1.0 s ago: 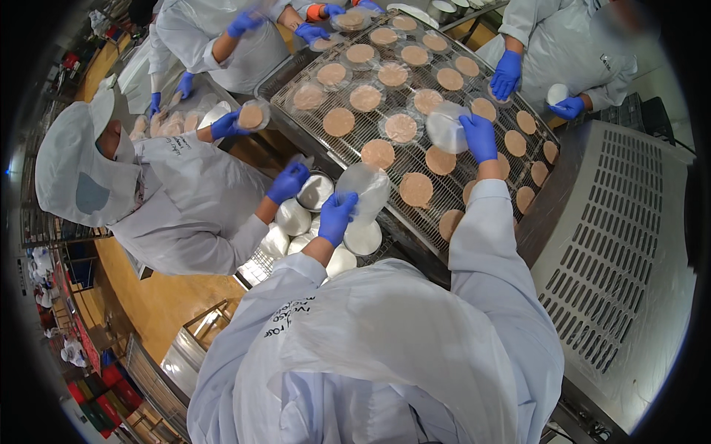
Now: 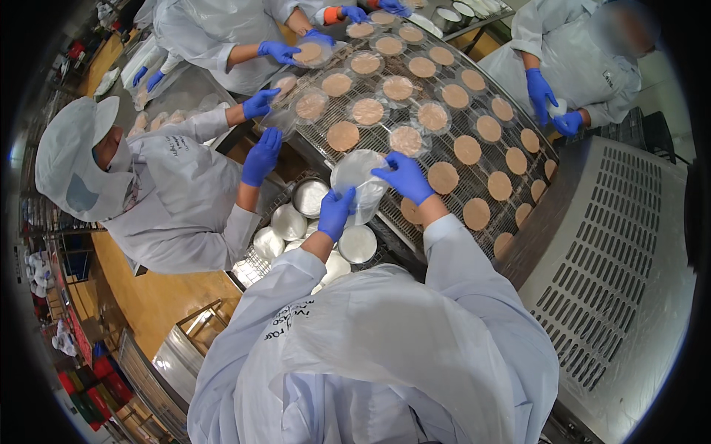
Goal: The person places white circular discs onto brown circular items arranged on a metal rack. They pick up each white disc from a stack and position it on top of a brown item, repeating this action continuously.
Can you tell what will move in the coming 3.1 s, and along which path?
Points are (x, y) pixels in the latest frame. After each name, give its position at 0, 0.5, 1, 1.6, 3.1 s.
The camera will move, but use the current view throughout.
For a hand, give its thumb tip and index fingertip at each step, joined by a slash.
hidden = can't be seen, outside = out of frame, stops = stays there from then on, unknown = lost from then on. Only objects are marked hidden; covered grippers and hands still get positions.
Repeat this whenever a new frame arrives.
stack of translucent white discs: (359, 189) (372, 179) (365, 200) (369, 191) (370, 188)
translucent white disc: (360, 171) (466, 132) (450, 122) stops
translucent white disc: hidden hidden (403, 168) (398, 130) (398, 130)
left hand: (352, 189)/(354, 187) (362, 196)/(363, 195) (364, 199)/(363, 198) (368, 193)/(367, 190) (370, 199)/(373, 175)
right hand: (384, 165)/(381, 157) (458, 139)/(458, 128) (413, 161)/(409, 160) (400, 183)/(398, 173) (390, 179)/(375, 185)

